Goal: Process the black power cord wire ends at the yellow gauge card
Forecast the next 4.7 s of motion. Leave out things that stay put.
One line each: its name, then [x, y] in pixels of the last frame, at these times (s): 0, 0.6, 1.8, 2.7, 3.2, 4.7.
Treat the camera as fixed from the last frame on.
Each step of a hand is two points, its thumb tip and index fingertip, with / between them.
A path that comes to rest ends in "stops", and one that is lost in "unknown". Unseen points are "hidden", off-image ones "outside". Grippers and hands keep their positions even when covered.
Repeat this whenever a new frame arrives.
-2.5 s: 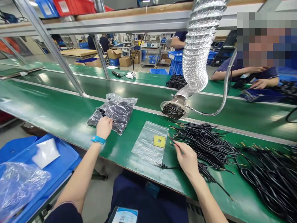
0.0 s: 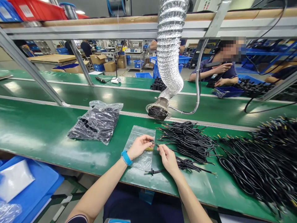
small black cord grommet: [153, 143] [152, 142] [157, 150] [156, 148] [156, 148] hidden
left hand: [154, 143]/[153, 140] [153, 144]/[154, 138] [158, 151]/[158, 149] [159, 153]/[160, 151] [157, 150]/[157, 145] [161, 179]/[161, 171]
right hand: [160, 146]/[158, 151] [159, 147]/[156, 148] [159, 148]/[157, 154] [158, 150]/[156, 156] [159, 150]/[156, 149] [166, 151]/[166, 152]

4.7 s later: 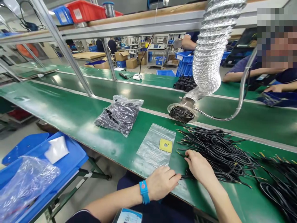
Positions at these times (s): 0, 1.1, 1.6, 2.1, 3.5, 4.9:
bundled black power cord: [211, 167] [208, 174] [210, 176] [209, 177] [211, 175] [211, 173]
small black cord grommet: hidden hidden hidden hidden [173, 144] [177, 151]
left hand: [179, 184]/[180, 176] [120, 121]/[120, 123] [122, 124]/[120, 125] [118, 119]/[115, 120] [174, 144]/[175, 141] [174, 151]/[177, 141]
right hand: [187, 157]/[186, 158] [174, 151]/[171, 154] [180, 150]/[175, 150] [178, 150]/[174, 150] [178, 151]/[175, 151] [180, 154]/[174, 152]

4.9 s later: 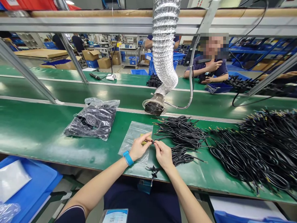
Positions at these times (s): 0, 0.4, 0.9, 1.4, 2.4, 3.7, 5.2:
left hand: [150, 142]/[152, 133] [151, 142]/[154, 134] [151, 143]/[155, 133] [150, 146]/[155, 136] [154, 148]/[154, 148] [92, 126]/[94, 126] [149, 136]/[151, 133]
right hand: [155, 143]/[151, 143] [155, 143]/[151, 143] [155, 144]/[151, 143] [159, 157]/[155, 142] [296, 130]/[296, 138] [173, 133]/[171, 128] [158, 141]/[154, 142]

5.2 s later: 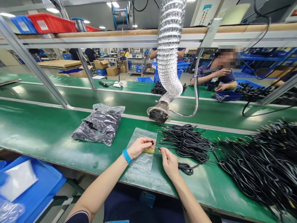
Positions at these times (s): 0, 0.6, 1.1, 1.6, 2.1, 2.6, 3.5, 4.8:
small black cord grommet: [152, 143] [152, 144] [153, 149] [155, 151] [154, 153] [156, 151] [156, 152] hidden
left hand: [153, 144]/[155, 141] [153, 146]/[154, 143] [154, 150]/[154, 147] [158, 154]/[156, 151] [159, 157]/[157, 155] [157, 153]/[157, 151] [160, 158]/[160, 147] [156, 152]/[156, 145]
right hand: [162, 150]/[158, 150] [161, 150]/[156, 152] [160, 150]/[157, 151] [159, 151]/[156, 153] [158, 153]/[157, 160] [159, 153]/[156, 153] [159, 153]/[156, 153] [284, 167]/[282, 163]

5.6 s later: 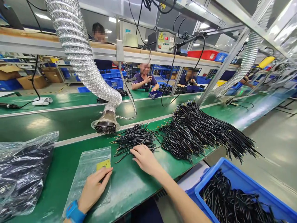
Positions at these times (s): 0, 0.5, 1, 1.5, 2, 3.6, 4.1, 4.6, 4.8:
bundled black power cord: [135, 153] [140, 152] [140, 156] [143, 161] [135, 163] [137, 162] stops
small black cord grommet: hidden hidden hidden hidden hidden hidden hidden [75, 164] [102, 151]
left hand: [110, 174]/[113, 171] [112, 177]/[114, 172] [111, 176]/[113, 172] [104, 176]/[108, 173] [89, 210]/[95, 203] unknown
right hand: [134, 157]/[131, 150] [134, 155]/[131, 154] [140, 150]/[137, 148] [126, 169]/[122, 166] [109, 170]/[106, 171] [113, 165]/[110, 167] [114, 166]/[110, 167] [117, 163]/[114, 164] [120, 161]/[117, 162]

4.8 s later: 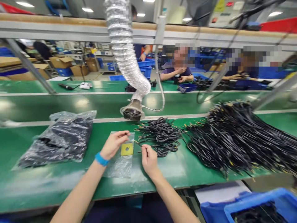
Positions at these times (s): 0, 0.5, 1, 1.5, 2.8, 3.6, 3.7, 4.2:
small black cord grommet: [129, 134] [130, 139] [130, 141] [131, 140] hidden [138, 146] [139, 144] [137, 146]
left hand: [130, 136]/[129, 132] [133, 140]/[134, 136] [131, 141]/[134, 137] [131, 142]/[134, 139] [137, 147]/[142, 145] [137, 147]/[138, 138] [137, 147]/[138, 136] [136, 147]/[137, 136]
right hand: [143, 147]/[140, 147] [139, 147]/[137, 147] [138, 147]/[136, 147] [140, 147]/[137, 146] [140, 147]/[138, 154] [141, 147]/[138, 154] [141, 146]/[138, 154] [139, 147]/[135, 150]

